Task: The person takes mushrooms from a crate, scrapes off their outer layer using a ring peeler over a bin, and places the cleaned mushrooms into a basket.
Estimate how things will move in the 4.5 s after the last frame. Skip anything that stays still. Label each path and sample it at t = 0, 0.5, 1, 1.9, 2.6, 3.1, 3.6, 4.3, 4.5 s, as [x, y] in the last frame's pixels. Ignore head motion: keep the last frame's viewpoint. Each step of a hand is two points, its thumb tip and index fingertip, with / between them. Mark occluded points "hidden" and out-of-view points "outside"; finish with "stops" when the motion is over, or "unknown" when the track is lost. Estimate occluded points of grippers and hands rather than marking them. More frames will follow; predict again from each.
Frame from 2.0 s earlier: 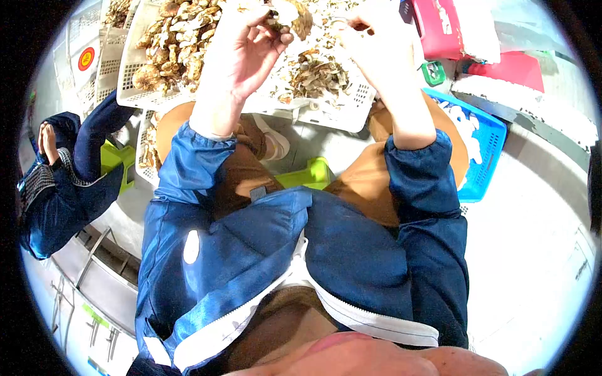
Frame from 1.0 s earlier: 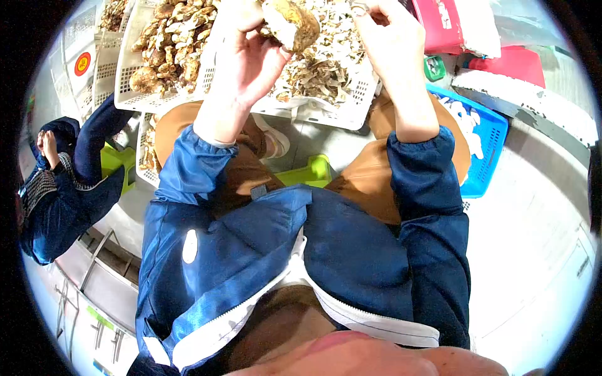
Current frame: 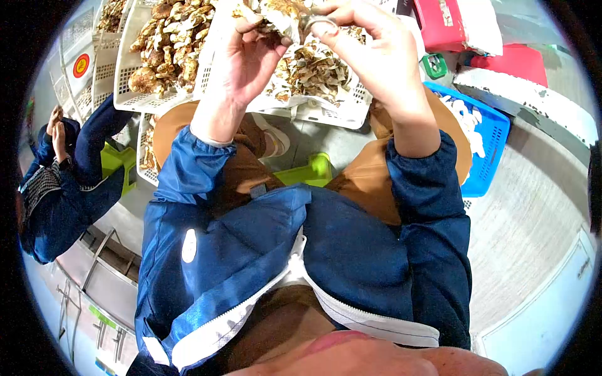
brown and white mushroom: [280, 17] [273, 15] [271, 17] [274, 21] [281, 22] [280, 21] [281, 22] [281, 23] [295, 33]
metal ring peeler: [319, 23] [332, 15] [316, 22] [320, 29] [353, 11] [316, 26] [341, 15] [324, 23] [325, 24]
left hand: [250, 13]/[250, 28] [256, 19]/[258, 13] [294, 33]/[273, 7] [263, 24]/[267, 11] [267, 28]/[265, 15] [299, 39]/[274, 2] [278, 36]/[275, 12] [295, 41]/[284, 15] [297, 43]/[298, 18]
right hand: [324, 29]/[325, 21] [334, 25]/[333, 18] [320, 24]/[326, 21] [323, 33]/[333, 32] [355, 17]/[358, 16] [326, 28]/[330, 22] [342, 21]/[344, 24] [332, 26]/[338, 25] [332, 28]/[335, 24]

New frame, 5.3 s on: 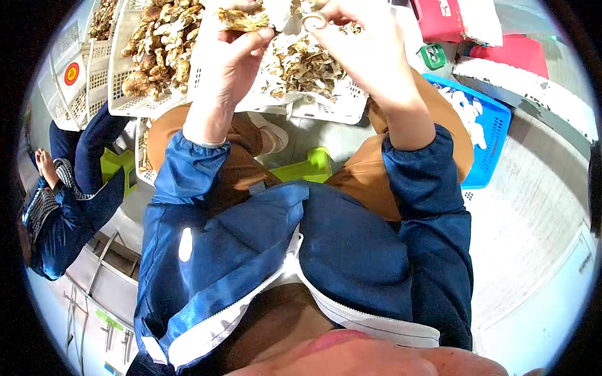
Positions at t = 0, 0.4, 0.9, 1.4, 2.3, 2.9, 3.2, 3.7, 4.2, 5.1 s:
brown and white mushroom: [258, 19] [272, 21] [264, 14] [287, 31] [288, 32] [275, 24] [273, 24] [282, 38] [272, 22] [284, 25]
metal ring peeler: [313, 18] [319, 15] [330, 5] [320, 11] [353, 5] [310, 25] [303, 28] [341, 15] [307, 29] [325, 17]
left hand: [249, 34]/[246, 12] [275, 37]/[262, 11] [267, 24]/outside [282, 44]/[287, 12] [275, 33]/[279, 14] [280, 29]/[267, 18] [288, 35]/[262, 23] [276, 28]/[287, 24] [275, 28]/[270, 14] [277, 29]/[277, 22]
right hand: [319, 22]/[330, 22] [319, 18]/[323, 14] [342, 8]/[350, 7] [319, 16]/[323, 14] [358, 13]/[355, 10] [318, 27]/[324, 23] [312, 27]/[315, 22] [340, 20]/[344, 23] [315, 32]/[324, 28] [331, 20]/[339, 21]

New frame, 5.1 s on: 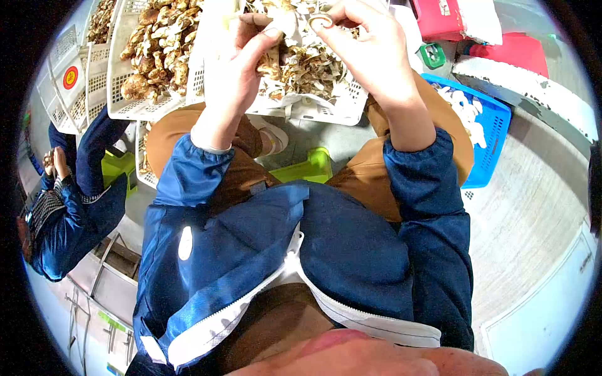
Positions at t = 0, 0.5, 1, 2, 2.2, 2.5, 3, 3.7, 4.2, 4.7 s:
brown and white mushroom: [279, 28] [283, 27] [277, 34] [278, 36] [278, 42] [278, 37] stops
metal ring peeler: [320, 20] [315, 26] [342, 16] [318, 27] [342, 20] [314, 27] [316, 31] [314, 29] [322, 25] [318, 28]
left hand: [272, 33]/[273, 25] [289, 41]/[267, 27] [264, 42]/[277, 16] [273, 43]/[265, 23] [261, 48]/[261, 13] [266, 43]/[258, 10] [277, 45]/[268, 20] [272, 51]/[262, 15] [281, 53]/[275, 24] [265, 53]/[245, 15]
right hand: [326, 23]/[334, 23] [322, 30]/[323, 23] [348, 22]/[347, 22] [317, 31]/[317, 30] [341, 26]/[344, 28] [322, 34]/[330, 32] [317, 37]/[320, 38] [319, 32]/[329, 31] [315, 30]/[318, 32] [323, 32]/[333, 33]

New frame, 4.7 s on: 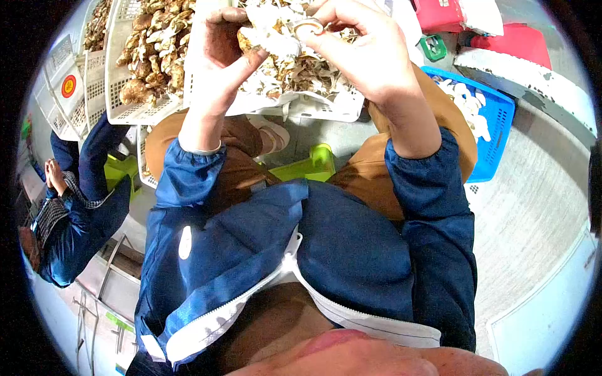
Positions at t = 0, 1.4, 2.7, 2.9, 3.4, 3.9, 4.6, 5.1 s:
brown and white mushroom: [268, 37] [252, 39] [255, 46] [251, 45] [268, 50] [241, 29] [257, 18] [258, 34]
metal ring peeler: [307, 26] [296, 51] [318, 14] [304, 31] [298, 43] [328, 21] [284, 36] [277, 45]
left hand: [256, 54]/[233, 17] [231, 51]/[248, 8] [220, 71]/[237, 29] [223, 62]/[238, 22] [240, 72]/[266, 24] [236, 27]/[241, 6] [238, 31]/[250, 16] [238, 20]/[264, 8]
right hand: [312, 30]/[323, 30] [301, 54]/[302, 46] [312, 26]/[325, 26] [318, 38]/[323, 29] [305, 46]/[308, 37] [332, 21]/[331, 15] [286, 35]/[293, 33] [285, 46]/[290, 41]

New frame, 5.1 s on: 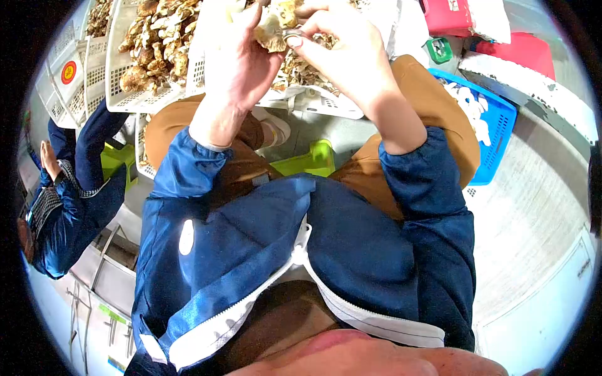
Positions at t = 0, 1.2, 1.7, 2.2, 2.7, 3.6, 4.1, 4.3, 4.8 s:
brown and white mushroom: [273, 23] [279, 35] [266, 26] [279, 35] [272, 28] [282, 31] [277, 30] [281, 34] [272, 31]
metal ring peeler: [293, 36] [351, 17] [306, 33] [318, 32] [323, 24] [392, 8] [316, 29] [323, 26] [352, 2]
left hand: [255, 7]/outside [262, 27]/[274, 6] [283, 40]/outside [287, 53]/[275, 4] [276, 45]/outside [279, 52]/outside [280, 52]/outside [284, 57]/[265, 2] [278, 54]/outside
right hand: [303, 37]/[307, 33] [346, 14]/[342, 10] [317, 36]/[325, 35] [328, 30]/[322, 22] [333, 27]/[339, 27] [394, 1]/outside [327, 32]/[334, 30] [335, 30]/[336, 25] [360, 13]/[366, 10]

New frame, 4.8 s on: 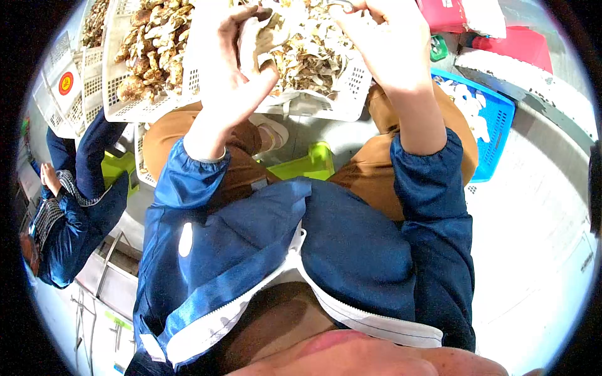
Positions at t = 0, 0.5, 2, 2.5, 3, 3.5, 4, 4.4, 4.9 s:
brown and white mushroom: [260, 39] [276, 46] [271, 54] [269, 54] [275, 56] [273, 52] [269, 56] [251, 47] [278, 56]
metal ring peeler: [338, 6] [314, 33] [288, 66] [290, 69] [297, 66] [289, 62] [361, 7] [345, 16] [303, 48]
left hand: [268, 62]/[243, 8] [280, 63]/[278, 18] [248, 45]/[274, 25] [251, 44]/[287, 21] [256, 53]/[288, 24] [254, 48]/[289, 21] [237, 41]/[278, 19] [201, 37]/[245, 12] [255, 37]/[281, 23]
right hand: [347, 17]/[353, 13] [320, 41]/[325, 32] [298, 67]/[291, 60] [296, 62]/[286, 49] [307, 63]/[298, 57] [297, 65]/[298, 52] [365, 5]/outside [349, 18]/[351, 12] [310, 52]/[321, 46]

